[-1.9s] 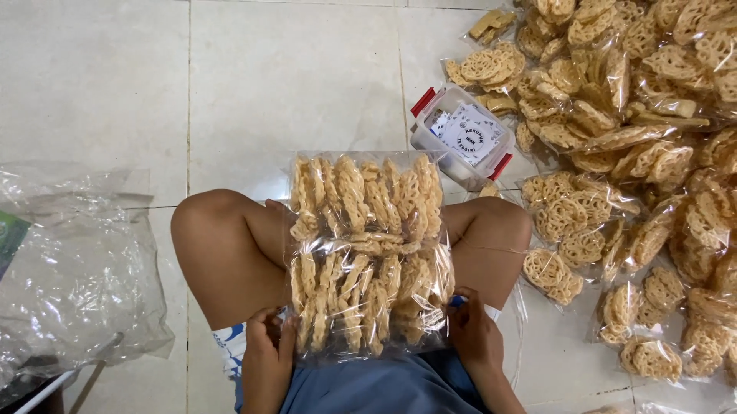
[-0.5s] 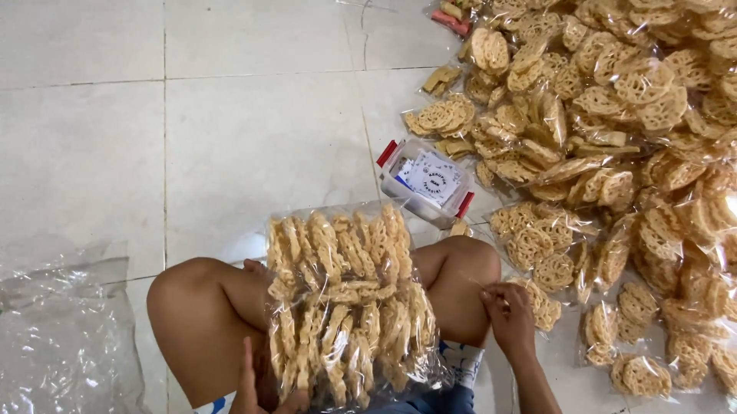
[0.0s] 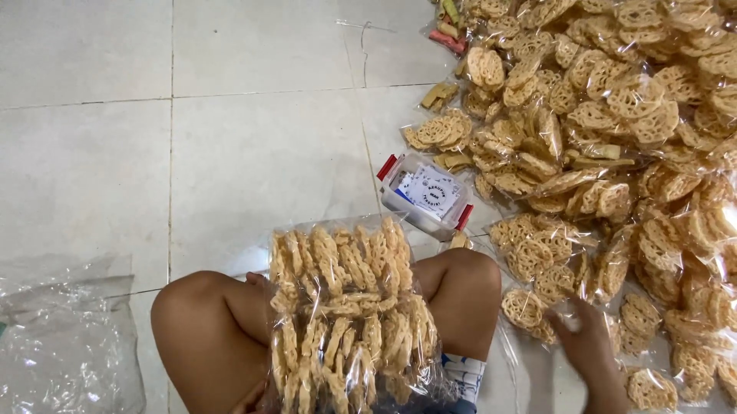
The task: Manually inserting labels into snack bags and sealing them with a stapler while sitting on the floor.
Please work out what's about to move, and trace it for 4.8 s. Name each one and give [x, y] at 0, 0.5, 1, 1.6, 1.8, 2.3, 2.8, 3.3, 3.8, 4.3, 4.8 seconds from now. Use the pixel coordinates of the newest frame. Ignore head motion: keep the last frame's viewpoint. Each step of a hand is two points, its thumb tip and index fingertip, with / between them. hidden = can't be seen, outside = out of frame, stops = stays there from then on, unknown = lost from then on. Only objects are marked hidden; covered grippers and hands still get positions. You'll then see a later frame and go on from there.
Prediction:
large clear bag of crackers: [336, 299] [320, 278] [332, 252] [340, 245] [337, 238] [343, 228] [338, 248] [348, 259] [366, 231] [375, 269] [366, 242]
blue stapler: [402, 193] [402, 193] [402, 193] [391, 214] [409, 193] [467, 284] [472, 291] [478, 282] [458, 290] stops
right hand: [547, 317]/[565, 293] [388, 290]/[386, 267] [420, 218]/[419, 210] [398, 220]/[401, 216] [409, 209]/[418, 202] [463, 288]/[477, 286] [464, 308]/[487, 270] [465, 278]/[478, 256] [365, 256]/[347, 206] [375, 229]/[372, 202] [407, 193]/[404, 206]

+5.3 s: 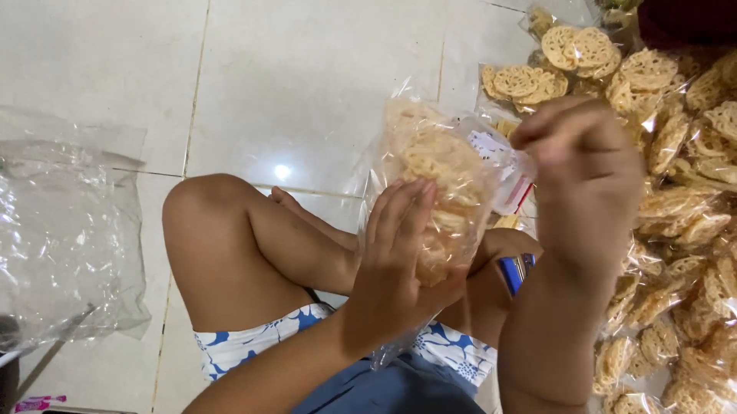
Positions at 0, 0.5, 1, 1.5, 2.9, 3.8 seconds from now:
large clear bag of crackers: [435, 201] [426, 202] [409, 211] [403, 190] [412, 208] [414, 259]
left hand: [465, 265]/[433, 189] [464, 275]/[429, 201] [464, 283]/[419, 206] [455, 279]/[425, 209] [467, 215]/[485, 180] [447, 202]/[457, 131]
right hand: [521, 150]/[537, 154] [462, 207]/[466, 205] [489, 178]/[494, 159] [498, 142]/[504, 158] [478, 222]/[492, 193] [462, 193]/[490, 193]

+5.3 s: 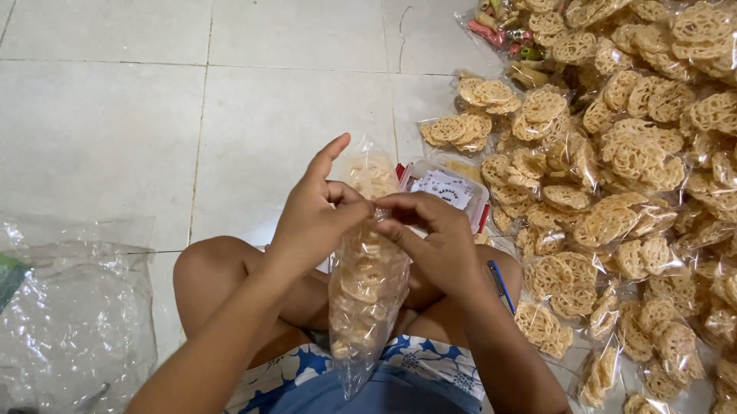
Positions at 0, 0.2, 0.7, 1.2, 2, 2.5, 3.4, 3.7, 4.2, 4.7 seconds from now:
large clear bag of crackers: [368, 265] [367, 264] [381, 272] [365, 268] [381, 269] [382, 269] [383, 275] [382, 276] [380, 278] [366, 268]
blue stapler: [501, 287] [501, 287] [501, 287] [501, 287] [477, 226] [445, 213] [442, 228] [431, 220] [425, 211] [510, 252]
left hand: [370, 213]/[347, 141] [364, 206]/[345, 153] [378, 223]/[376, 215] [353, 215]/[350, 215] [375, 233]/[373, 233] [382, 237]/[382, 235] [394, 239]/[390, 234] [393, 244]/[387, 234] [417, 254]/[393, 227] [392, 251]/[383, 205]
right hand: [380, 220]/[384, 203] [374, 224]/[374, 201] [386, 222]/[392, 216] [473, 240]/[485, 221] [494, 249]/[500, 181] [471, 213]/[442, 190] [428, 254]/[431, 190] [420, 247]/[419, 189] [414, 235]/[412, 194] [494, 261]/[507, 237]

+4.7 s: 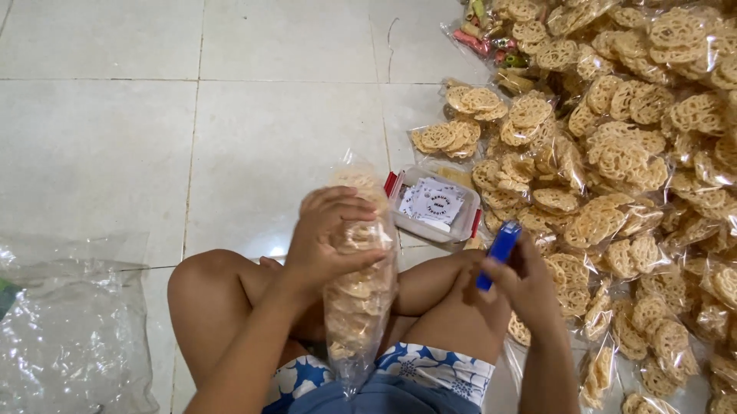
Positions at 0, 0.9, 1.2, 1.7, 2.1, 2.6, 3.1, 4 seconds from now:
large clear bag of crackers: [359, 276] [361, 249] [362, 247] [398, 233] [355, 273] [364, 271] [363, 264] [369, 265]
blue stapler: [499, 255] [477, 296] stops
left hand: [385, 258]/[374, 213] [350, 340]/[331, 311] [335, 319]/[335, 325] [332, 297]/[321, 268] [382, 273]/[341, 217] [405, 289]/[354, 225] [378, 295]/[356, 228] [379, 312]/[365, 245]
right hand: [486, 264]/[498, 240] [415, 248]/[435, 244] [413, 245]/[433, 234] [398, 280]/[452, 235] [395, 274]/[402, 225] [375, 252]/[373, 245] [385, 212]/[389, 209] [435, 166]/[432, 176]

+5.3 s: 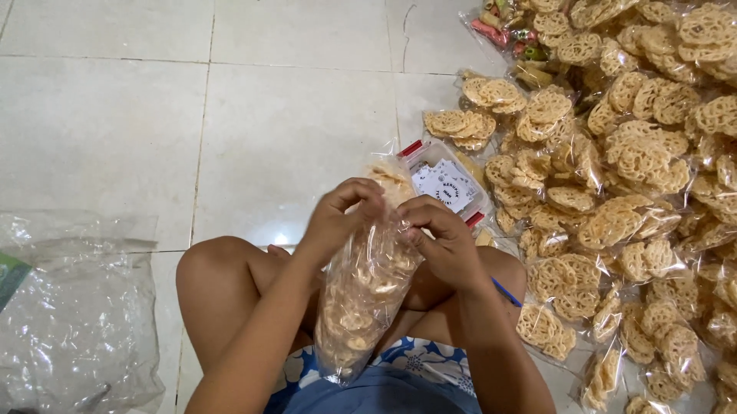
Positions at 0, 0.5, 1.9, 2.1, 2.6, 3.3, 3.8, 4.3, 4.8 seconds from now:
large clear bag of crackers: [368, 270] [376, 265] [381, 277] [384, 276] [376, 278] [386, 277] [375, 268] [383, 270] [381, 270]
blue stapler: [506, 293] [506, 293] [506, 293] [506, 293] [506, 293] [506, 293] [490, 292] [480, 237] [442, 211]
left hand: [383, 202]/[380, 195] [373, 222]/[378, 213] [400, 226]/[403, 229] [403, 223]/[401, 226] [381, 215]/[378, 230] [389, 237]/[381, 228] [371, 215]/[365, 214] [385, 220]/[379, 216] [396, 223]/[399, 220]
right hand: [406, 228]/[403, 225] [415, 221]/[415, 217] [414, 227]/[418, 216] [414, 221]/[414, 214] [396, 224]/[396, 213] [400, 233]/[399, 220] [476, 266]/[491, 250] [485, 255]/[479, 224] [428, 240]/[437, 191]

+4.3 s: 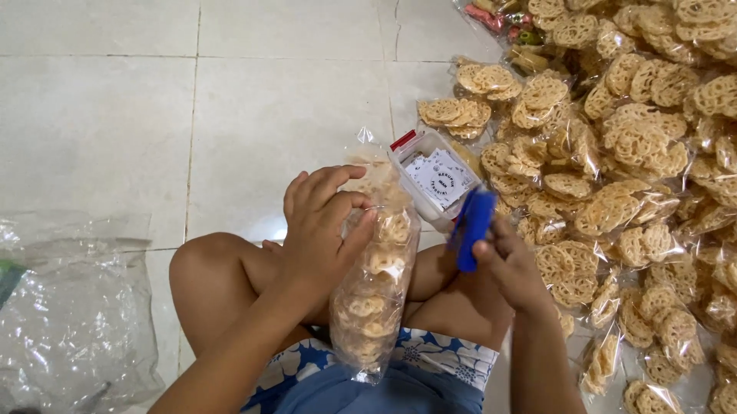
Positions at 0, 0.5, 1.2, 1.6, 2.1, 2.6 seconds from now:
large clear bag of crackers: [374, 265] [372, 264] [375, 264] [376, 264] [358, 259] [399, 249]
blue stapler: [472, 228] [427, 203] [422, 189] [427, 185] [505, 249] [497, 271]
left hand: [375, 213]/[369, 209] [386, 216]/[389, 212] [413, 250]/[386, 178] [422, 235]/[401, 196] [382, 271]/[316, 209] [419, 341]/[365, 270]
right hand: [479, 246]/[474, 215] [419, 233]/[428, 182] [419, 219]/[427, 164] [419, 216]/[428, 167] [487, 264]/[514, 247] [493, 287]/[486, 248]

